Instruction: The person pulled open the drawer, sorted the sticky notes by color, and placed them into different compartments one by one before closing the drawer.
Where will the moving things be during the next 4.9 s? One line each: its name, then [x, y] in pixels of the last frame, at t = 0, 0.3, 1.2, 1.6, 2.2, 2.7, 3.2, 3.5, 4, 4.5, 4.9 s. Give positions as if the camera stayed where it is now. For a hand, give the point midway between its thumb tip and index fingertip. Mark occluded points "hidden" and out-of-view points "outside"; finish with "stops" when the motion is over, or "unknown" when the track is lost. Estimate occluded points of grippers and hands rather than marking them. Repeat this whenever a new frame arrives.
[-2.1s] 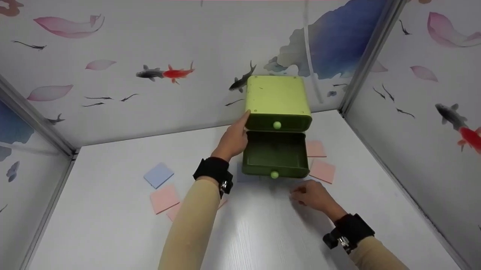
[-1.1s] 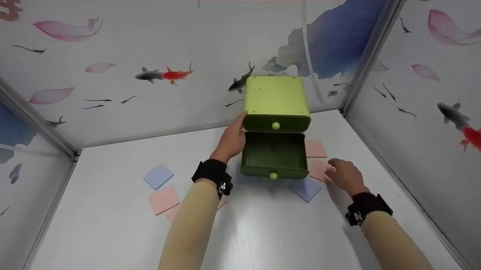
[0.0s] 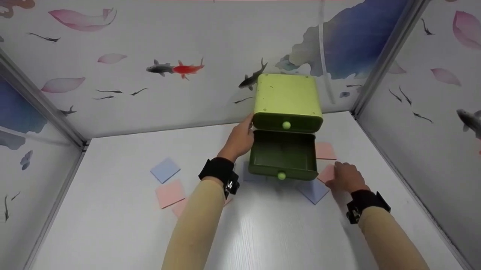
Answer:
pink sticky note pad: [328, 175] [328, 175] [330, 176] [334, 166] [326, 149] [307, 149] [299, 154] [297, 159] [291, 162] stops
right hand: [332, 177] [333, 178] [338, 166] [341, 155] [332, 136] [312, 137] [300, 143] [296, 151] [296, 155] [297, 157] [297, 153]

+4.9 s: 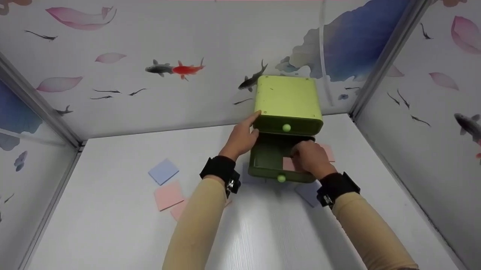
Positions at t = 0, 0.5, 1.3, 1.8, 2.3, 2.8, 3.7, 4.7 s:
pink sticky note pad: [327, 152] [327, 152] [327, 152] [327, 152] [323, 149] [323, 155] [325, 159] [327, 162]
right hand: [297, 155] [308, 148] [330, 162] [322, 166] [320, 162] [320, 167] [327, 169] [337, 161]

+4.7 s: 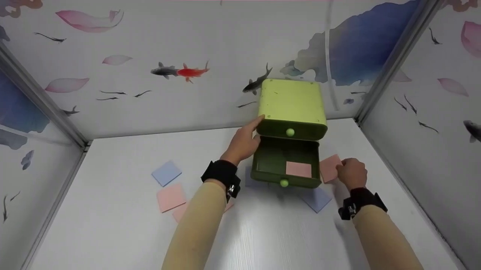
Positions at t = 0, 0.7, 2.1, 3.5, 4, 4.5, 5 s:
pink sticky note pad: [331, 168] [336, 158] [285, 161] [271, 166] stops
left hand: [265, 126] [265, 126] [265, 127] [264, 127] [264, 127] [243, 149] [231, 187]
right hand: [342, 167] [347, 151] [292, 155] [283, 163] [296, 150] [317, 148] [334, 149]

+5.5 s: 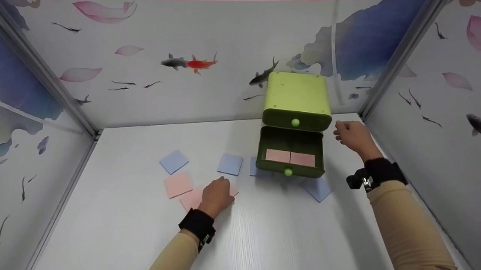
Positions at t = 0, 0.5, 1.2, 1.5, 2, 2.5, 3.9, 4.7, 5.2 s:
pink sticky note pad: [231, 192] [229, 191] [229, 190] [228, 189] [228, 190] [225, 193] [238, 153] [268, 143] [279, 147]
left hand: [234, 192] [230, 191] [230, 191] [229, 190] [229, 192] [226, 183] [242, 139] [269, 132] [283, 136]
right hand: [338, 124] [329, 120] stops

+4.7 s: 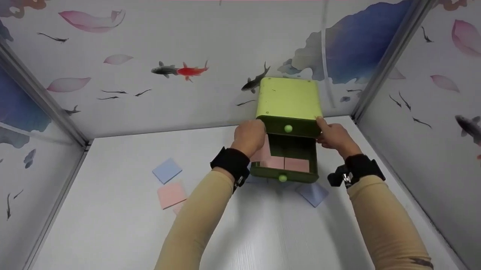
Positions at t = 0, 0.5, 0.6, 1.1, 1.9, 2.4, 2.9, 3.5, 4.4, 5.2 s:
pink sticky note pad: [262, 150] [273, 154] [274, 155] [277, 161] [278, 162] [275, 161] [271, 161] stops
left hand: [263, 139] [276, 142] [278, 143] [283, 151] [282, 155] [276, 153] [260, 152] [220, 171] [180, 195] [181, 194]

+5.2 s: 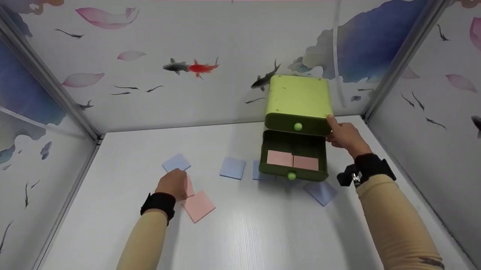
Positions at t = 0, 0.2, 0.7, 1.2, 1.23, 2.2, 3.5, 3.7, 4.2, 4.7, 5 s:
pink sticky note pad: [187, 187] [187, 187] [186, 187] [184, 186] [184, 186] [207, 163] [291, 148] [305, 148] [322, 155] [322, 158] [324, 159]
left hand: [189, 189] [189, 188] [189, 186] [190, 173] [190, 172] [214, 148] [295, 134] [305, 137] [317, 146] [318, 154] [321, 155]

